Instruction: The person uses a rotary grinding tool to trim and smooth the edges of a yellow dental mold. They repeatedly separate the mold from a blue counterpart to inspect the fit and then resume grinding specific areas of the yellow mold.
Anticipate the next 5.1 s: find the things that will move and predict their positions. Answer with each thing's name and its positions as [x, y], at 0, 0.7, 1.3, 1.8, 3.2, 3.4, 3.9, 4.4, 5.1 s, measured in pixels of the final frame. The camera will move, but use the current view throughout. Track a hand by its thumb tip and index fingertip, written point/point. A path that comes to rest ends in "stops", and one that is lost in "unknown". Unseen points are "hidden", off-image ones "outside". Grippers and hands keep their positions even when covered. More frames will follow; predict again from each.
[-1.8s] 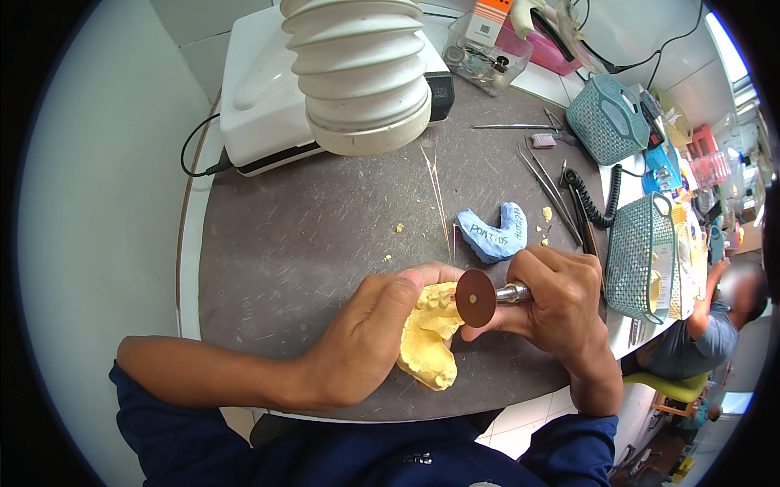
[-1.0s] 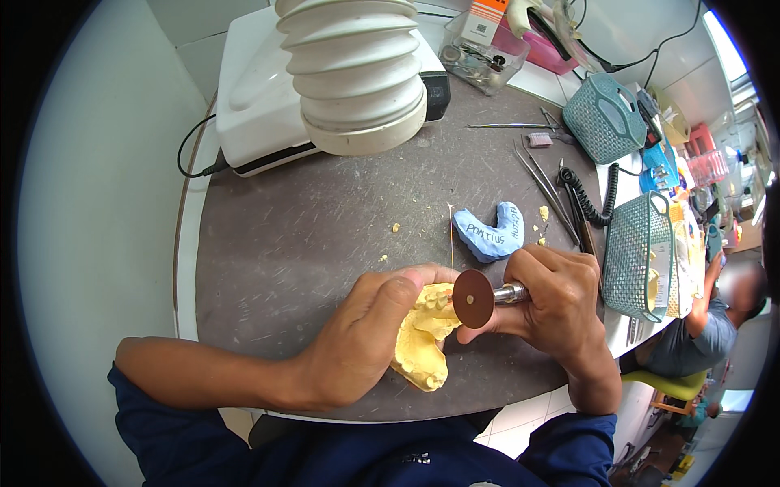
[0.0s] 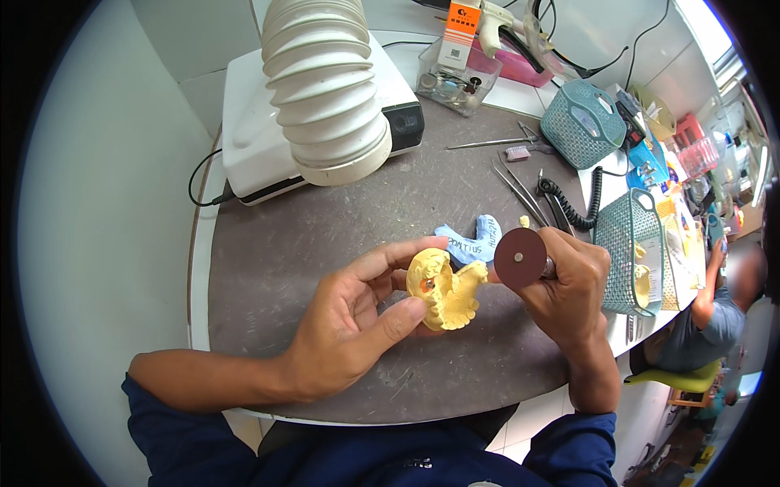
yellow dental mold: [446, 290] [434, 281] [445, 274] [446, 272] [420, 267] [416, 263] [420, 266] [413, 255] [415, 261]
blue dental mold: [470, 246] [470, 246] [470, 246] [470, 246] [466, 253] [459, 257] [461, 262] [455, 256] [450, 276]
rotary grinding tool with brown disc: [546, 265] [543, 236] [520, 200] [514, 203] [524, 214] stops
left hand: [430, 306]/[435, 236] [435, 303]/[416, 252] [428, 310]/[415, 249] [431, 320]/[418, 251] [435, 311]/[410, 205] [435, 314]/[405, 190] [436, 321]/[413, 206] [426, 304]/[404, 204] [413, 276]/[422, 218]
right hand: [488, 272]/[530, 264] [510, 240]/[539, 238] [514, 213]/[525, 180] [510, 214]/[518, 187] [457, 309]/[481, 223] [451, 315]/[479, 230] [452, 319]/[478, 246] [452, 319]/[471, 241] [465, 319]/[472, 238]

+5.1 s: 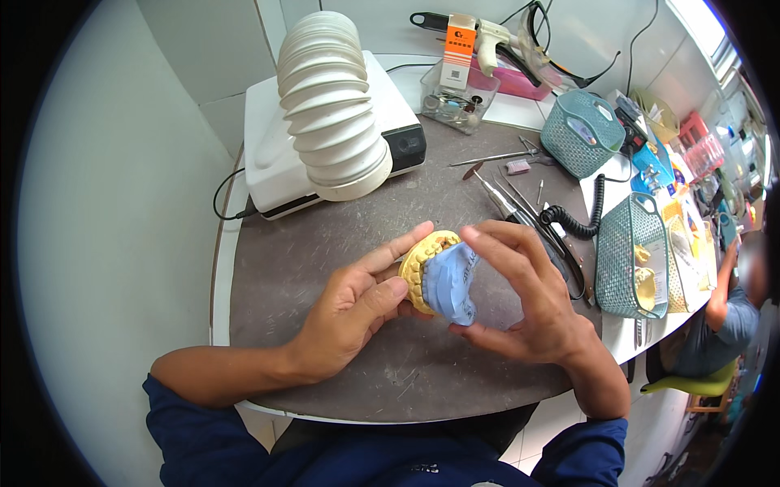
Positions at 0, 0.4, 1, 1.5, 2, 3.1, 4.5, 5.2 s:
yellow dental mold: [418, 268] [420, 267] [419, 284] [424, 276] [426, 278] [424, 257] [413, 313] [427, 327]
blue dental mold: [451, 281] [450, 286] [447, 282] [452, 270] [454, 274] [458, 254] [424, 280] [435, 290]
left hand: [414, 279]/[426, 230] [413, 275]/[430, 231] [409, 262]/[427, 238] [418, 266]/[427, 236] [419, 268]/[428, 237] [427, 307]/[406, 207] [445, 344]/[417, 258] [439, 350]/[433, 273]
right hand: [467, 322]/[465, 244] [457, 334]/[465, 240] [449, 335]/[463, 231] [457, 321]/[467, 222] [455, 332]/[464, 226] [464, 315]/[476, 259] [447, 317]/[442, 257] [451, 320]/[452, 268]

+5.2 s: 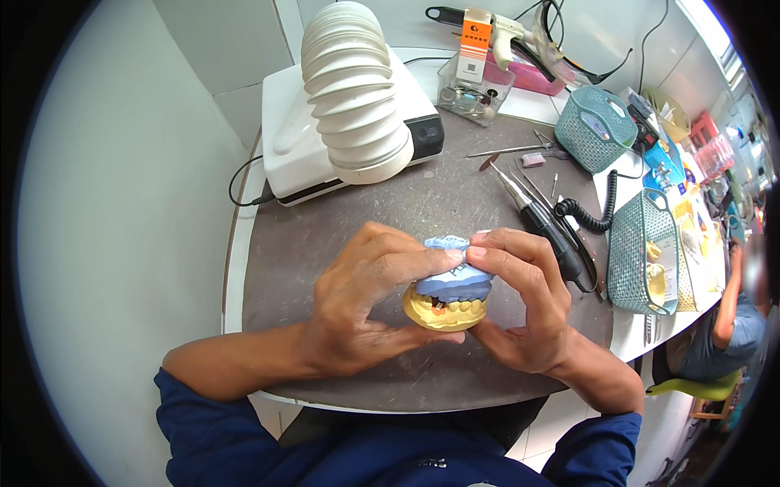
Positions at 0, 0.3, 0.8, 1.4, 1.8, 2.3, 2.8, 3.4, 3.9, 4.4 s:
yellow dental mold: [444, 313] [446, 313] [449, 312] [462, 311] [480, 319] [492, 313] [492, 312] [473, 278] [457, 291] [447, 250]
blue dental mold: [453, 275] [456, 275] [463, 272] [466, 266] [480, 272] [479, 276] [478, 275] [483, 238] [468, 254] [510, 207]
left hand: [454, 338]/[452, 257] [459, 336]/[457, 258] [456, 329]/[457, 260] [461, 313]/[456, 223] [450, 321]/[454, 255] [449, 326]/[455, 269] [447, 327]/[454, 267] [450, 315]/[420, 230] [459, 319]/[445, 264] [437, 285]/[426, 239]
right hand: [467, 308]/[472, 253] [470, 307]/[474, 249] [471, 305]/[478, 248] [474, 312]/[487, 253] [461, 329]/[508, 263] [457, 323]/[503, 253] [459, 325]/[499, 250] [478, 293]/[507, 230] [475, 303]/[466, 242] [509, 240]/[508, 206]

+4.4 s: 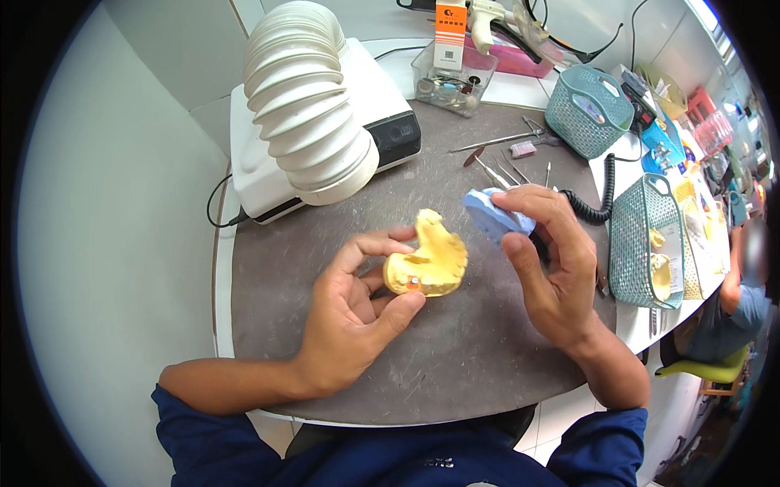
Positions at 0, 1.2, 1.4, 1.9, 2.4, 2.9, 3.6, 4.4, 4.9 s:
yellow dental mold: [431, 261] [451, 286] stops
blue dental mold: [496, 214] [474, 238] stops
rotary grinding tool with brown disc: [505, 185] [525, 306] [522, 311] [519, 317] [518, 316] [520, 316] [521, 311] stops
left hand: [423, 299]/[408, 250] [446, 351]/[436, 300] [450, 369]/[446, 308] [447, 370]/[448, 309] [449, 371]/[450, 310] [452, 372]/[443, 312] [450, 362]/[447, 309] stops
right hand: [499, 245]/[496, 209] [463, 358]/[525, 305] [465, 341]/[527, 307] [467, 340]/[524, 308] [465, 341]/[521, 308] [465, 342]/[519, 306] [466, 340]/[520, 306] [464, 341]/[517, 307] [463, 333]/[523, 305]

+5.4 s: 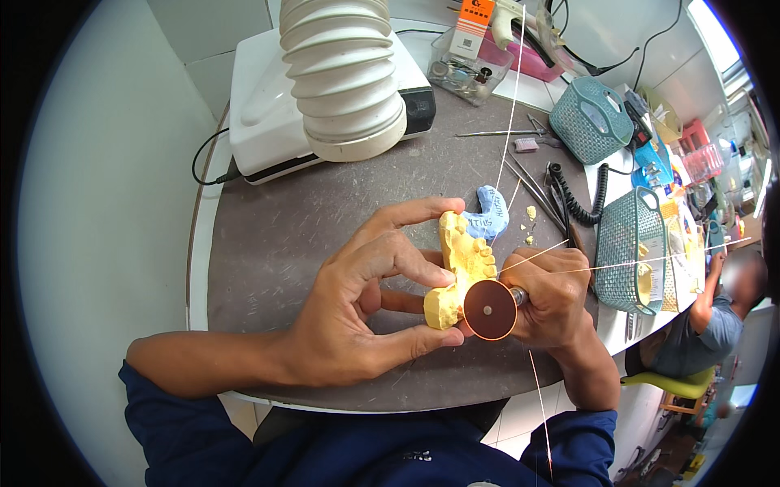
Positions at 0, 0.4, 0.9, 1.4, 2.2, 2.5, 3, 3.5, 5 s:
right hand: [463, 306]/[518, 293] [459, 318]/[519, 294] [459, 319]/[520, 295] [460, 317]/[515, 294] [460, 318]/[521, 295] [459, 322]/[513, 293] [464, 310]/[520, 295] [459, 322]/[518, 295] [459, 324]/[517, 295]

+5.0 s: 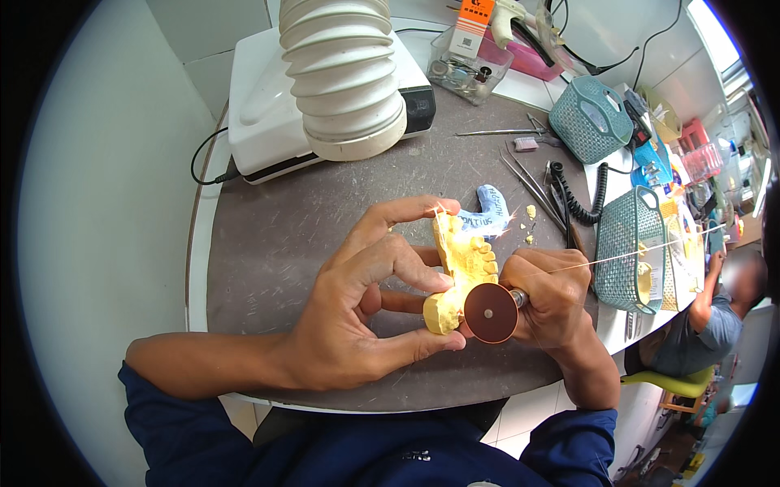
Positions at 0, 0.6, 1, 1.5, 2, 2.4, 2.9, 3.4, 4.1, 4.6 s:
yellow dental mold: [461, 272] [452, 250] [421, 277] [394, 301] [380, 284] [368, 235] [373, 200] [406, 188] [457, 202] [456, 216]
blue dental mold: [489, 217] [489, 217] [489, 217] [489, 217] [489, 217] [489, 217] [489, 217] [495, 235] [506, 220] [493, 229]
rotary grinding tool with brown disc: [520, 300] [566, 210] [530, 192] [521, 173] [513, 172] [503, 163] [521, 166] stops
left hand: [459, 341]/[451, 292] [429, 249]/[443, 217] [392, 207]/[440, 223] [388, 203]/[450, 254] [367, 201]/[434, 251] [355, 186]/[408, 191] [349, 160]/[392, 150] [393, 173]/[419, 141] [440, 186]/[462, 149] [457, 203]/[469, 169]
right hand: [458, 324]/[517, 294] [536, 209]/[556, 203] [532, 207]/[537, 162] [515, 181]/[521, 139] [511, 178]/[516, 142] [511, 173]/[512, 153] [487, 206]/[491, 176] [474, 246]/[465, 200] [486, 252]/[522, 175] [470, 276]/[515, 191]

